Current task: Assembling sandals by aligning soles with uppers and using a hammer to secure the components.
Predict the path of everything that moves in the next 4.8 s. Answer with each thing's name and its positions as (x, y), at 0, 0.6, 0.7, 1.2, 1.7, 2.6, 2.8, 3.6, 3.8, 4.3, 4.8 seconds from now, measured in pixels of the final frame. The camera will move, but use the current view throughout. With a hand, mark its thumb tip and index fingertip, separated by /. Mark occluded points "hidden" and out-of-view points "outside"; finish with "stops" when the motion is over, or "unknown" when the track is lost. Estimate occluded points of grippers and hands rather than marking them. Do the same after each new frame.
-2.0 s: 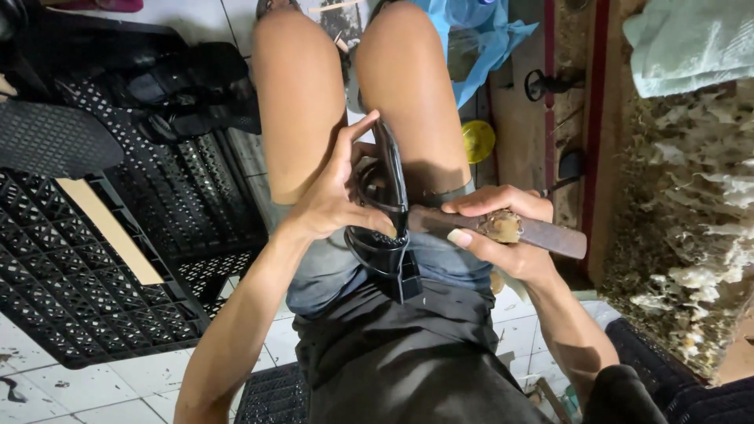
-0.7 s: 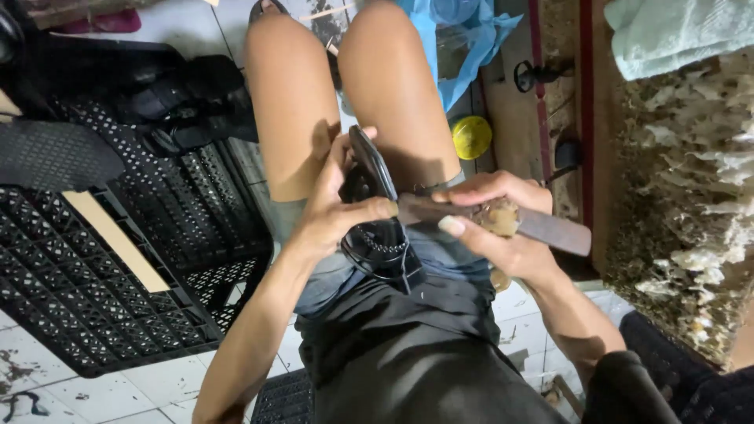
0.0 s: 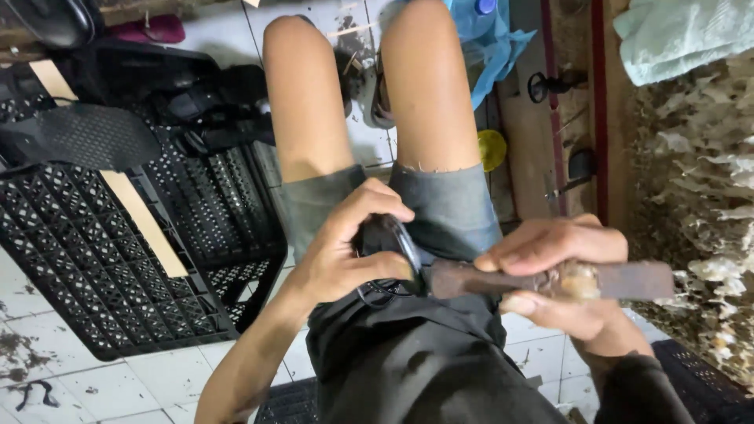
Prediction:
black strappy heeled sandal: (391, 253) (399, 295) (397, 299) (399, 223) (373, 177) (369, 178) (372, 179) (371, 183) (371, 179) stops
cobbler's hammer with black handle: (568, 280) (540, 287) (547, 269) (529, 309) (484, 298) (484, 251) (485, 258) (467, 223) (479, 218) (465, 215) (442, 160)
left hand: (417, 276)/(410, 216) (412, 296)/(415, 270) (406, 289)/(417, 272) (456, 300)/(449, 260) (422, 266)/(389, 198) (397, 269)/(387, 212) (398, 242)/(392, 200) (397, 244)/(392, 221) (396, 241)/(389, 219) (390, 216)/(393, 211) (381, 195)/(399, 209)
right hand: (488, 305)/(499, 270) (479, 302)/(475, 271) (481, 291)/(484, 258) (445, 341)/(479, 263) (433, 295)/(443, 264) (440, 266)/(440, 244) (441, 270)/(440, 247) (425, 241)/(425, 224) (439, 232)/(438, 214) (425, 213)/(429, 197) (399, 165)/(402, 147)

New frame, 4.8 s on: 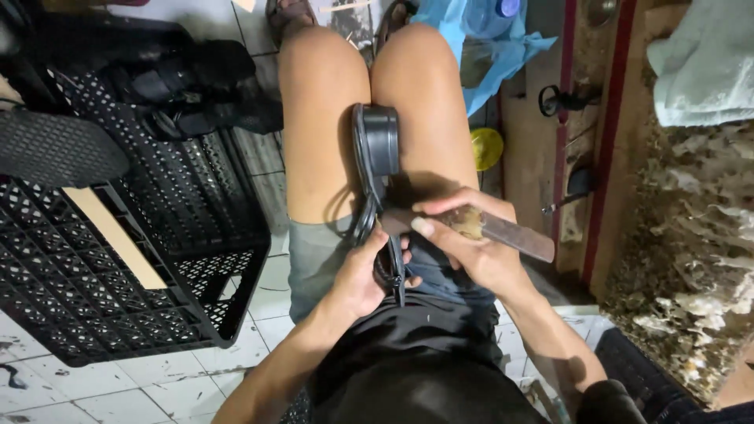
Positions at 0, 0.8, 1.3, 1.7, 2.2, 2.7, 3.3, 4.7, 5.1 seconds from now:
black strappy heeled sandal: (376, 200) (405, 247) (405, 264) (402, 260) (399, 261) (398, 264) (392, 234) (399, 292) (416, 295)
cobbler's hammer with black handle: (468, 224) (472, 344) (481, 259) (492, 245) (464, 260) (471, 255) (480, 252) (650, 386) (548, 395)
left hand: (385, 225)/(402, 239) (422, 261)/(375, 158) (403, 270)/(390, 180) (389, 272)/(384, 179) (390, 247)/(389, 175) (391, 252)/(382, 168) (381, 174)/(387, 155) (425, 339)/(400, 250) (448, 331)/(421, 257)
right hand: (419, 224)/(422, 203) (422, 337)/(438, 308) (437, 271)/(440, 249) (448, 254)/(450, 232) (424, 260)/(427, 240) (423, 261)/(426, 247) (435, 243)/(440, 226) (478, 416)/(478, 361) (459, 404)/(455, 377)

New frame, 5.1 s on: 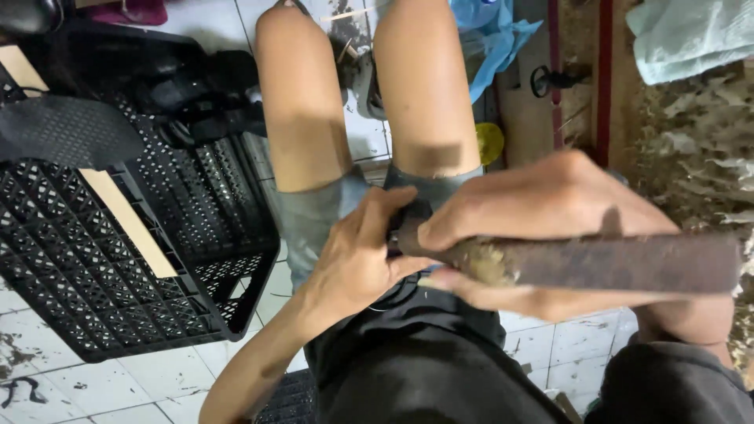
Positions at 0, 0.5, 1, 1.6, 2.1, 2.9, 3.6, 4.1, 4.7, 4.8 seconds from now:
black strappy heeled sandal: (404, 230) (387, 233) (383, 231) (382, 210) (385, 198) (387, 199) (389, 194) (391, 192) (390, 202) (390, 204)
cobbler's hammer with black handle: (518, 261) (505, 244) (565, 217) (468, 187) (469, 184) (474, 200) (484, 215) (480, 196) (470, 245) (472, 243)
left hand: (436, 261)/(408, 195) (424, 247)/(392, 197) (364, 188)/(397, 175) (347, 104)/(382, 130) (359, 91)/(390, 112) (398, 197)/(383, 109) (397, 207)/(382, 107) (398, 205)/(383, 109) (391, 239)/(365, 124) (391, 244)/(359, 125)
right hand: (435, 284)/(428, 257) (436, 263)/(423, 227) (500, 231)/(486, 198) (416, 175)/(418, 168) (429, 175)/(421, 165) (439, 192)/(433, 182) (445, 211)/(443, 197) (437, 196)/(436, 185) (429, 233)/(431, 229) (432, 239)/(432, 227)

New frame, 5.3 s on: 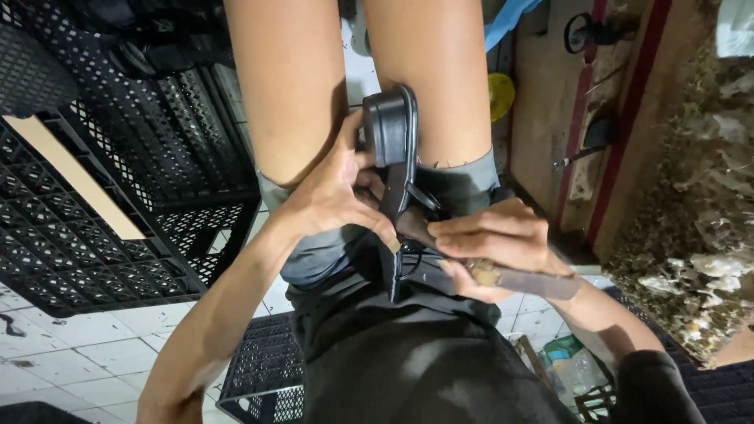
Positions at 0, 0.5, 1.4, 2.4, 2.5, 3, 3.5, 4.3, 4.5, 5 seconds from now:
black strappy heeled sandal: (398, 188) (398, 187) (337, 271) (396, 204) (399, 202) (399, 197) (401, 195) (415, 198) (409, 194) (393, 187)
cobbler's hammer with black handle: (485, 272) (484, 275) (474, 286) (514, 233) (522, 231) (515, 212) (529, 202) (489, 239) (495, 231) outside
left hand: (392, 244)/(373, 110) (399, 240)/(374, 110) (357, 228)/(388, 203) (409, 212)/(383, 125) (409, 211)/(386, 128) (412, 212)/(390, 139) (415, 214)/(390, 137) (428, 239)/(401, 123) (419, 218)/(373, 85) (390, 187)/(360, 125)
right hand: (441, 254)/(443, 251) (446, 255)/(442, 251) (416, 265)/(411, 251) (464, 235)/(469, 210) (471, 235)/(478, 211) (459, 220)/(463, 202) (473, 215)/(477, 193) (437, 236)/(448, 195) (443, 231)/(450, 197) outside

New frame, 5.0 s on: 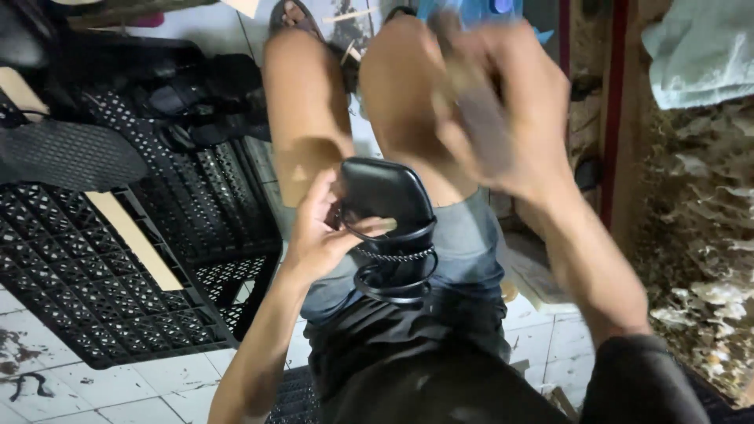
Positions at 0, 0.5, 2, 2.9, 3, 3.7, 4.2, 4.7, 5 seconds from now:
black strappy heeled sandal: (392, 230) (388, 229) (425, 187) (406, 231) (406, 228) (412, 236) (415, 244) (417, 239) (413, 252)
left hand: (389, 229)/(363, 182) (358, 215)/(365, 179) (391, 190)/(380, 167) (403, 265)/(391, 254) (403, 260)/(390, 256) (413, 294)/(402, 251) (404, 271)/(381, 241) (405, 254)/(376, 236) (391, 266)/(373, 271)
right hand: (462, 89)/(470, 68) (361, 0)/(351, 2) (449, 172)/(471, 182) (401, 281)/(428, 263) (404, 271)/(429, 261) (419, 253)/(439, 266) (425, 250)/(427, 248) (440, 232)/(436, 249) (451, 261)/(468, 279)

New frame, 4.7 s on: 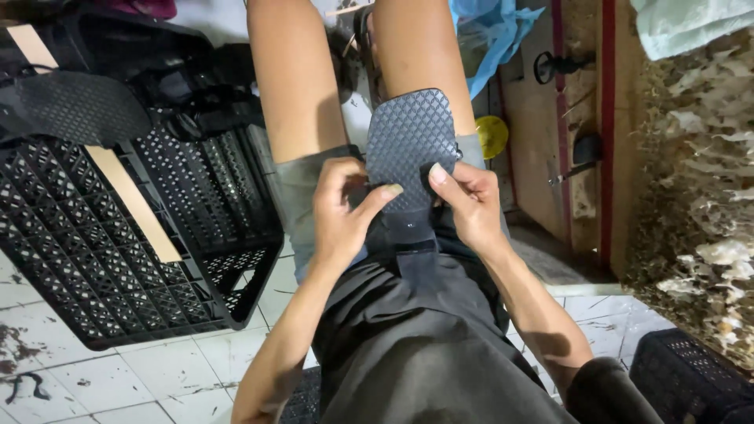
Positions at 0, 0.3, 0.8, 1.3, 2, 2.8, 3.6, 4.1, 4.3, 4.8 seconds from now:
black strappy heeled sandal: (411, 177) (406, 186) (417, 190) (426, 143) (407, 176) (449, 169) (314, 81) (311, 88) (315, 76) (333, 163)
left hand: (398, 188)/(370, 172) (385, 200)/(367, 207) (398, 182)/(374, 201) (321, 193)/(342, 183) (330, 200)/(341, 218) (361, 265)/(358, 178) (372, 164)/(355, 131) outside outside (165, 64)/(108, 52)
right hand: (434, 171)/(431, 192) (444, 188)/(461, 206) (434, 169)/(452, 169) (537, 89)/(512, 80) (515, 75)/(475, 117) (549, 73)/(520, 54) (380, 157)/(386, 143) (367, 158)/(386, 80) (378, 136)/(393, 61) (329, 183)/(371, 89)

